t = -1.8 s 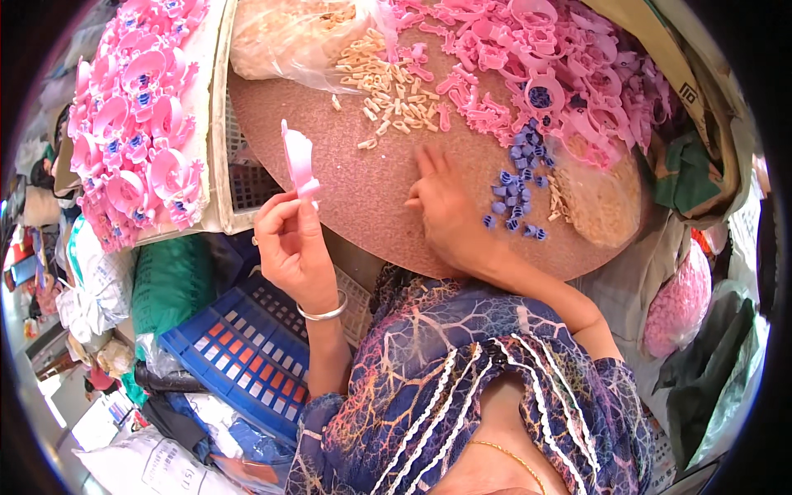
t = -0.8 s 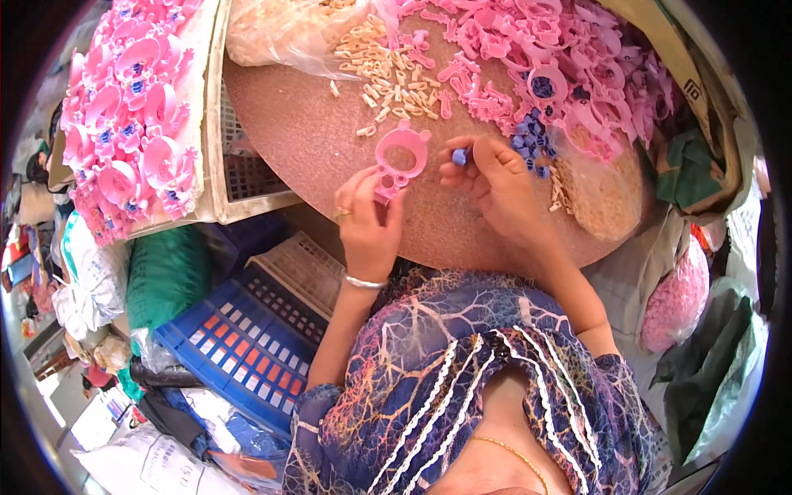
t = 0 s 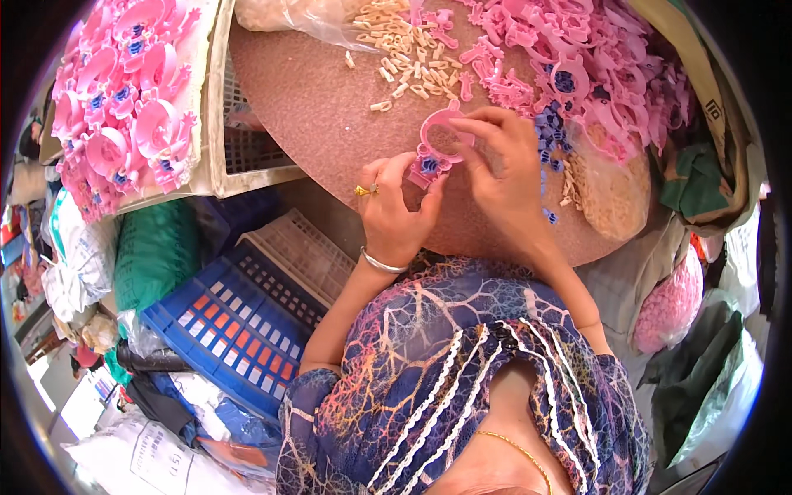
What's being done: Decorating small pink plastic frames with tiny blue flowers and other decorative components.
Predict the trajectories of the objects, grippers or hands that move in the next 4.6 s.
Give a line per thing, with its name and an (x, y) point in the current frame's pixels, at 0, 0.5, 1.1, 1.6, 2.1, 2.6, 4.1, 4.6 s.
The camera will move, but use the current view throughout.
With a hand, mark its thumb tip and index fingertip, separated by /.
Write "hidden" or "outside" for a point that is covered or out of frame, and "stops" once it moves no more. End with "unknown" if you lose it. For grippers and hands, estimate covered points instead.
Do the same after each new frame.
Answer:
pink bunny-shaped plastic frame: (439, 145) (455, 143) (462, 142) (457, 144) (443, 142) (336, 118) (454, 132) (462, 136)
small blue plastic flower piece: (428, 165) (444, 166) (450, 171) (449, 164) (415, 125) (395, 117) (441, 161) (447, 165)
left hand: (436, 178)/(410, 153) (448, 181)/(428, 156) (453, 183)/(438, 160) (449, 181)/(433, 161) (448, 177)/(419, 156) (350, 161)/(301, 159) (441, 175)/(421, 154) (449, 185)/(430, 162)
right hand: (454, 152)/(451, 131) (455, 172)/(464, 162) (463, 167)/(467, 158) (467, 168)/(462, 159) (492, 152)/(490, 142) (417, 138)/(407, 119) (456, 168)/(453, 147) (460, 175)/(465, 170)

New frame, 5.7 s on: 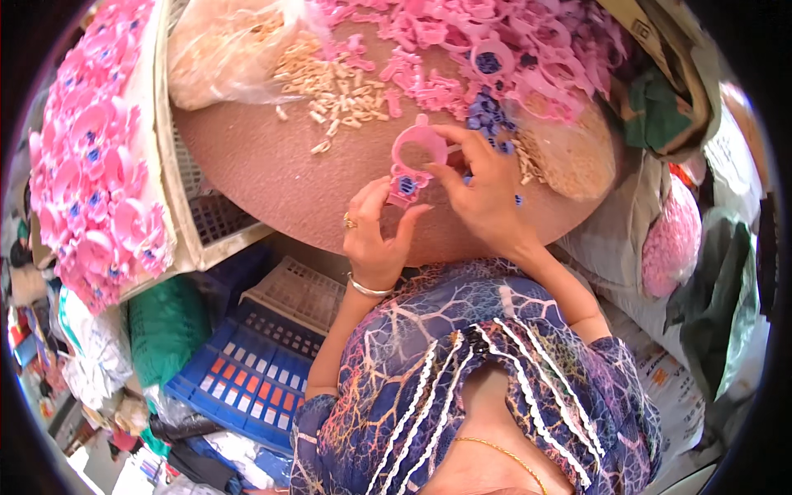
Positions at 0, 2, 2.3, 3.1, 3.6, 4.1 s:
left hand: (421, 205)/(386, 182) (421, 198)/(393, 174) (422, 200)/(395, 178) (424, 202)/(397, 172) (419, 202)/(394, 178) (425, 207)/(406, 179)
right hand: (432, 167)/(436, 132) (452, 180)/(437, 166) (446, 182)/(429, 170) (433, 182)/(436, 173) (435, 182)/(441, 178) (422, 185)/(433, 181)

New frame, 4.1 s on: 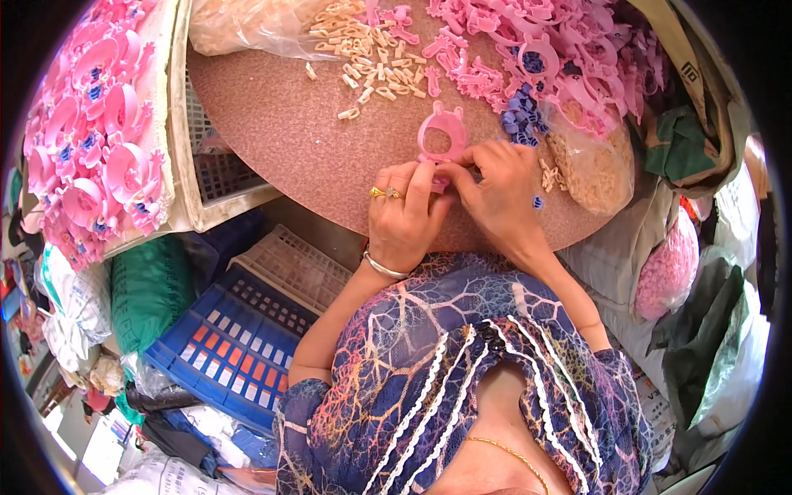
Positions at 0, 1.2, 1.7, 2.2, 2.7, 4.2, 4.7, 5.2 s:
pink bunny-shaped plastic frame: (441, 144) (450, 167) (439, 155) (452, 146) (453, 146) (414, 208) (402, 228) (416, 233)
small blue plastic flower piece: hidden (449, 174) (440, 166) (443, 170) (444, 170) (397, 234) (392, 252) (408, 257)
small beige plastic clip: hidden (414, 89) (422, 92) (444, 159) (443, 159) hidden hidden hidden
left hand: (444, 193)/(433, 161) (442, 194)/(430, 159) (438, 184)/(421, 155) (435, 187)/(418, 155) (438, 189)/(422, 159) (379, 229)/(392, 208) (373, 256)/(386, 235) (381, 256)/(393, 237)
right hand: (446, 170)/(457, 168) (427, 88)/(422, 85) (433, 100)/(428, 92) (450, 163)/(451, 152) (457, 163)/(457, 152) (486, 179)/(487, 147) (453, 222)/(449, 199) (440, 226)/(439, 200)

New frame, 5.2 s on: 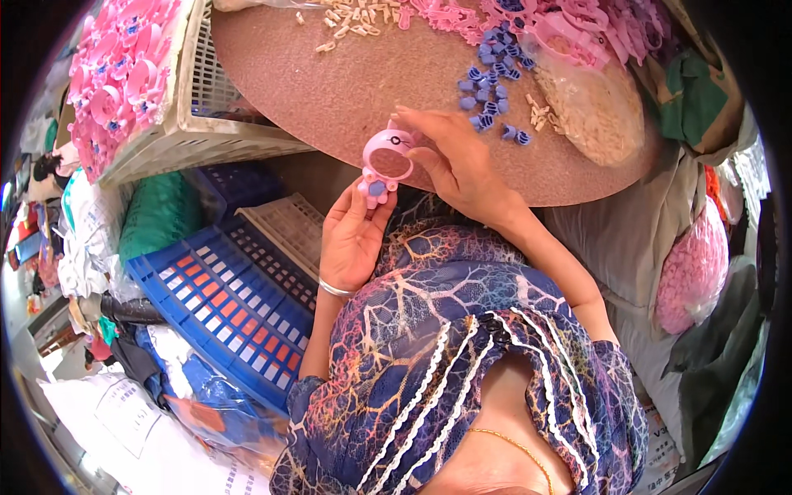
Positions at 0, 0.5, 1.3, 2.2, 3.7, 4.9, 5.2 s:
pink bunny-shaped plastic frame: (387, 163) (387, 160) (388, 163) (418, 107) (418, 101) (414, 101) (409, 96)
small blue plastic flower piece: (376, 188) (377, 181) (388, 176) (403, 129) (406, 122) (401, 121) (398, 119)
small pink plastic piece: hidden hidden hidden (455, 39) (419, 118) (409, 87) (402, 107)
left hand: (353, 191)/(370, 175) (355, 185)/(374, 175) (398, 183)/(376, 159) (409, 135)/(394, 104) (410, 136)/(397, 96) stops
right hand: (410, 154)/(399, 114) (388, 150)/(381, 110) (396, 162)/(383, 134) (455, 52)/(458, 36) (420, 113)/(440, 103) (419, 84)/(415, 71) (411, 109)/(413, 96)

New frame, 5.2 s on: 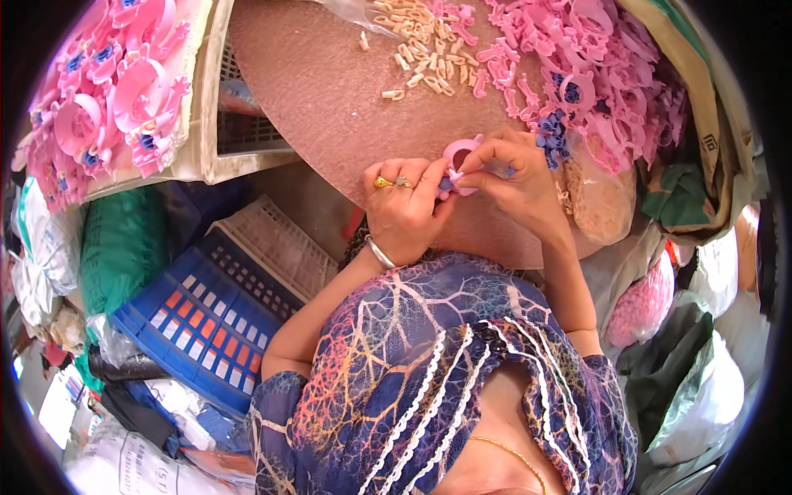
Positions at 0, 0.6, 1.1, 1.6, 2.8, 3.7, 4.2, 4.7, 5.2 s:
pink bunny-shaped plastic frame: (460, 163) (456, 169) (268, 47) hidden hidden hidden hidden hidden hidden
small blue plastic flower piece: (445, 184) (443, 181) (284, 93) hidden hidden hidden hidden hidden hidden
pink bunny-shaped plastic frame: (575, 92) (575, 92) (575, 92) (575, 92) (574, 96) (460, 129) (468, 133) (473, 135) (473, 141)
small blue plastic flower piece: hidden hidden hidden hidden hidden hidden (477, 140) (460, 153) (458, 159)
left hand: (449, 195)/(446, 160) (446, 190)/(445, 159) (231, 107)/(268, 71) unknown
right hand: (461, 179)/(468, 169) (456, 159)/(453, 136) (519, 130)/(521, 118) (520, 144)/(519, 136) (553, 114)/(598, 93) (533, 124)/(555, 98) (485, 149)/(492, 127) (481, 155)/(487, 128) (475, 163)/(481, 131)

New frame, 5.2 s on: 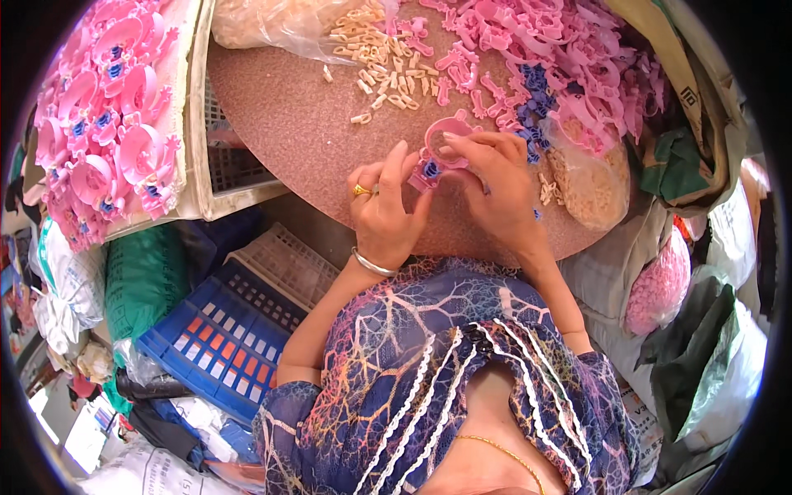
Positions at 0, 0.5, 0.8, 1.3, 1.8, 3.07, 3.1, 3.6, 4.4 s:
pink bunny-shaped plastic frame: (442, 148) (435, 154) (417, 167) (422, 160) (430, 157) (426, 158) (425, 157) (426, 159) (438, 171)
small blue plastic flower piece: (431, 168) (422, 173) (408, 188) (416, 182) (417, 181) (419, 184) (418, 183) (417, 186) (423, 191)
small beige plastic clip: hidden hidden hidden (434, 102) (423, 173) (411, 173) (410, 172) hidden hidden
left hand: (423, 187)/(401, 139) (420, 189)/(401, 152) (411, 199)/(392, 163) (424, 201)/(394, 157) (420, 198)/(400, 160) (420, 202)/(402, 172) (421, 202)/(402, 172) (418, 202)/(399, 173) (423, 207)/(403, 166)
right hand: (449, 170)/(444, 138) (440, 163)/(442, 112) (452, 115)/(448, 95) (447, 115)/(440, 101) (438, 180)/(433, 163) (436, 184)/(416, 158) (435, 184)/(414, 159) (432, 184)/(406, 153) (550, 181)/(548, 174)

